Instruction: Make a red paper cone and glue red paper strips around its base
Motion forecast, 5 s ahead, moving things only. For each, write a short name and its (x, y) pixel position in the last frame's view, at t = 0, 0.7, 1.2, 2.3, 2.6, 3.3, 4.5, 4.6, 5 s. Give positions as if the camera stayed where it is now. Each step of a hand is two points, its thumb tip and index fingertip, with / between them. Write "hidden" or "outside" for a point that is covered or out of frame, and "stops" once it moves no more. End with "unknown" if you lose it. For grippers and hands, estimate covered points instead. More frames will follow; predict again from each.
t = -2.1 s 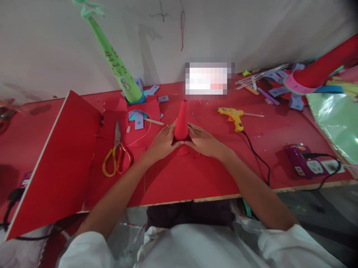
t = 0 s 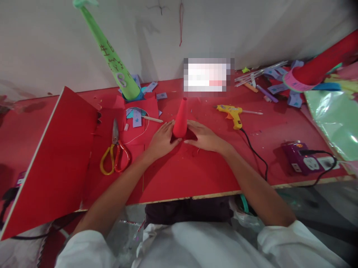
left hand: (181, 139)/(179, 124) (182, 138)/(180, 124) (184, 140)/(178, 121) (182, 140)/(177, 123) (182, 141)/(178, 123) (183, 144)/(177, 123) (158, 118)/(156, 115) (160, 119)/(156, 115) (154, 118)/(155, 116)
right hand: (184, 140)/(177, 125) (183, 136)/(181, 123) (184, 139)/(179, 122) (184, 141)/(180, 122) (184, 141)/(180, 122) (186, 142)/(181, 122) (211, 112)/(200, 108) (213, 111)/(201, 108) (208, 114)/(198, 112)

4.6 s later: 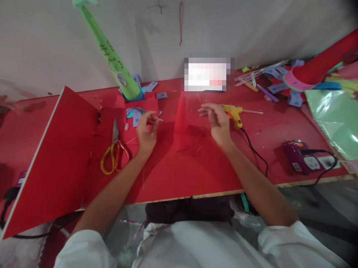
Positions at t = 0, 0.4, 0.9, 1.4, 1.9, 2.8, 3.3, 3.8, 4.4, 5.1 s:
red paper cone with round base: (182, 123) (182, 123) (182, 123) (182, 123) (187, 116) (177, 114) (177, 115) (177, 115) (177, 115) (179, 111)
red paper strip: (149, 103) (149, 103) (149, 103) (149, 103) (149, 103) (149, 103) (151, 99) (153, 94) (176, 70) (179, 125)
left hand: (159, 118)/(156, 115) (154, 118)/(155, 115) (158, 121)/(161, 117) (155, 118)/(157, 116) (152, 117)/(153, 112) (167, 125)/(168, 115) (158, 108)/(160, 100) (162, 89)/(155, 76) (154, 74)/(169, 81) (183, 135)/(175, 109)
right hand: (213, 110)/(201, 108) (207, 113)/(197, 112) (202, 116)/(195, 114) (196, 120)/(191, 114) (181, 131)/(183, 117) (190, 128)/(180, 119) (194, 129)/(183, 117) stops

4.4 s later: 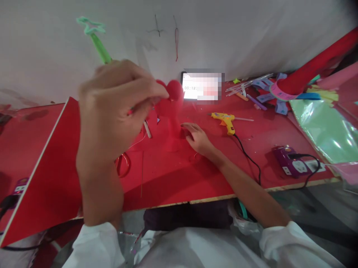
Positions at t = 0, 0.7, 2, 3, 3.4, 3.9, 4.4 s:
red paper cone with round base: (173, 125) (176, 120) (174, 118) (176, 119) (176, 119) (175, 117) (179, 114)
red paper strip: (169, 92) (176, 133) stops
left hand: (153, 93)/(165, 97) (180, 141)/(172, 117) (178, 134)/(175, 123) (180, 135)/(175, 122) (179, 134)/(176, 124) (179, 137)/(174, 121) (179, 135)/(172, 121)
right hand: (188, 135)/(179, 127) (190, 137)/(179, 126) (179, 133)/(177, 122) (180, 133)/(176, 122) (180, 133)/(176, 124) (179, 136)/(177, 124) (178, 136)/(177, 125)

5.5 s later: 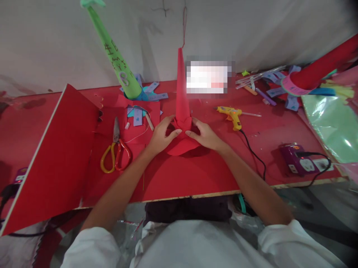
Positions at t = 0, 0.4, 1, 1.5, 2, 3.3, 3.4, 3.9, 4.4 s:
red paper cone with round base: (182, 103) (182, 105) (184, 104) (186, 101) (178, 105) (182, 114) (183, 113) (180, 116) (179, 115)
left hand: (181, 130)/(178, 117) (182, 129)/(178, 119) (174, 124)/(178, 119) (177, 127)/(178, 118) (186, 134)/(174, 125) (182, 134)/(171, 112) (179, 133)/(168, 112) (190, 131)/(177, 101) (187, 138)/(175, 107)
right hand: (184, 131)/(181, 120) (182, 136)/(179, 122) (185, 133)/(179, 120) (185, 131)/(181, 120) (182, 133)/(183, 117) (180, 138)/(179, 121) stops

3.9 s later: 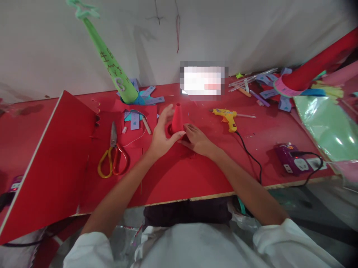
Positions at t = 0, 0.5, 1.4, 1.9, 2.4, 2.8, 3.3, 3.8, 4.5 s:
red paper cone with round base: (177, 119) (176, 119) (176, 126) (162, 124) (181, 99) (175, 88) (163, 95) stops
red paper strip: (175, 131) (177, 134) (143, 107) (116, 86) (124, 109) (130, 114) (147, 124) (172, 133) (176, 137)
right hand: (177, 140)/(176, 126) (178, 139)/(176, 123) (177, 139)/(176, 124) (171, 135)/(171, 124) (178, 130)/(180, 116) (172, 117)/(175, 103) (174, 132)/(173, 112) (171, 142)/(171, 121) (171, 140)/(172, 122)

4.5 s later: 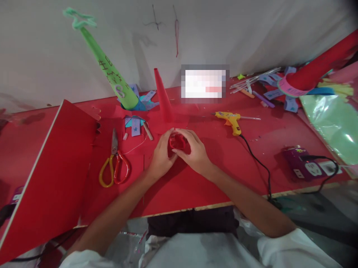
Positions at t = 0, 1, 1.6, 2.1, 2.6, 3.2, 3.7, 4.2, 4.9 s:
red paper strip: (178, 144) (169, 141) (170, 142) (170, 144) (174, 144) stops
yellow hot glue gun: (230, 120) (230, 119) (235, 115) (208, 122) (202, 129) (196, 131) (195, 130) (195, 131) (193, 134)
left hand: (178, 149)/(174, 130) (176, 147)/(168, 131) (177, 146)/(171, 135) (176, 151)/(175, 136) (179, 151)/(176, 135) (177, 149)/(177, 134) (177, 152)/(180, 136) (177, 152)/(178, 138) (173, 144)/(171, 131)
right hand: (173, 147)/(174, 129) (227, 124)/(238, 123) (230, 127)/(240, 119) (203, 134)/(213, 127) (203, 138)/(209, 132) (200, 138)/(201, 132) (201, 137)/(200, 132) (202, 137)/(200, 131) (201, 140)/(197, 135)

